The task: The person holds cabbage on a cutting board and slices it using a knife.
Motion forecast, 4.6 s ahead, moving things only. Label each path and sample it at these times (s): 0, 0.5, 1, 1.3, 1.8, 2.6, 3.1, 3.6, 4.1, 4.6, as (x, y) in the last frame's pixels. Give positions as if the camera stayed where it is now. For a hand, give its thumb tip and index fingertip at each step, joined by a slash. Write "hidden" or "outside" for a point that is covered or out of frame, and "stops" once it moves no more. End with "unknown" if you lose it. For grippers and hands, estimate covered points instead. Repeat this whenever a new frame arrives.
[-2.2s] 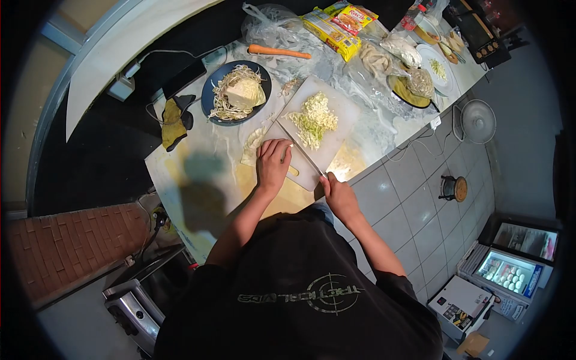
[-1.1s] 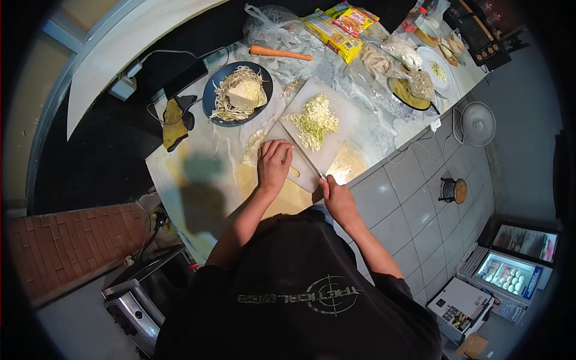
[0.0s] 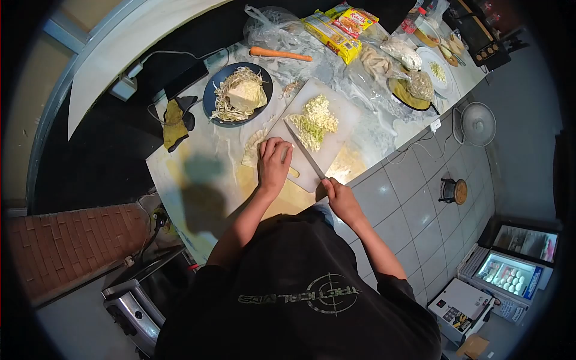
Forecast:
kitchen knife with black handle: (307, 155) (306, 159) (307, 154) (309, 156) (315, 171) (305, 160) (306, 160) (308, 157) (306, 163) (306, 163)
right hand: (324, 178)/(327, 186) (322, 183)/(327, 191) (322, 180)/(332, 183) (323, 182)/(328, 188) (331, 197)/(334, 206) (322, 184)/(323, 192) (324, 184)/(325, 192) (325, 182)/(325, 192) (322, 189)/(323, 196) (323, 190)/(326, 198)

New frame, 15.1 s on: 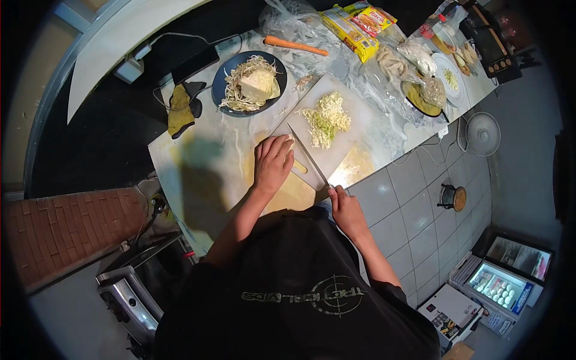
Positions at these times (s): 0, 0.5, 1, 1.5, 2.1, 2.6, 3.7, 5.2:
right hand: (330, 188)/(335, 194) (325, 180)/(335, 184) (333, 189)/(339, 194) (328, 185)/(338, 189) (332, 187)/(339, 194) (333, 186)/(337, 195) (331, 186)/(337, 192) (329, 179)/(339, 182)

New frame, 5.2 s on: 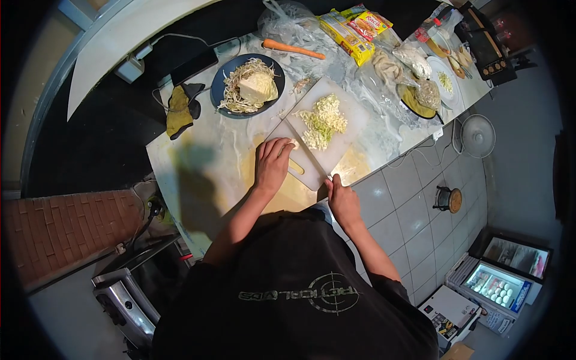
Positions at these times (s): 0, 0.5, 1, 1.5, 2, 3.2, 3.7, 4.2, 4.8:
kitchen knife with black handle: (311, 154) (309, 157) (308, 152) (319, 138) (327, 130) (322, 137) (332, 143) (330, 143) (348, 118)
pale cabbage leaf: (293, 144) (290, 144) (289, 144) (288, 148) hidden (302, 165) (296, 152) (288, 143) (286, 141)
left hand: (288, 150)/(292, 143) (289, 150)/(293, 144) (289, 150)/(291, 142) (296, 152)/(286, 134) (317, 159)/(307, 136) (310, 167)/(289, 175) (316, 139)/(275, 149) (304, 135)/(271, 128) (288, 138)/(272, 128)
right hand: (326, 179)/(335, 183) (327, 184)/(330, 191) (322, 178)/(332, 180) (331, 171)/(332, 179) (347, 151)/(354, 145) (355, 139)/(355, 135) (361, 144)/(364, 135) (365, 149)/(369, 142) (384, 131)/(386, 137)

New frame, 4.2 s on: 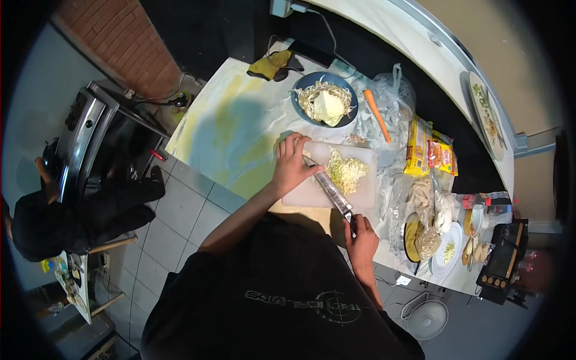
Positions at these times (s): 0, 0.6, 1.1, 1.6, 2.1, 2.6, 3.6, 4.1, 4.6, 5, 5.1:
kitchen knife with black handle: (330, 189) (359, 190) (338, 202) (349, 202) (345, 188) (347, 181) (345, 184) (344, 184) (341, 187) (337, 185) (337, 186)
pale cabbage leaf: (307, 157) (307, 154) (308, 162) (327, 167) (324, 165) (321, 161) (337, 164) stops
left hand: (321, 165)/(308, 136) (310, 154)/(309, 137) (305, 170)/(310, 151) (330, 173)/(326, 152) (325, 171)/(325, 149) (316, 166)/(321, 154) (337, 168)/(341, 162) stops
right hand: (347, 219)/(354, 219) (372, 224)/(368, 231) (356, 227)/(351, 232) (362, 226)/(357, 232) (353, 213)/(347, 218) (342, 205)/(336, 215) (343, 215)/(338, 222) (338, 215)/(331, 225) (337, 219)/(334, 227) stops

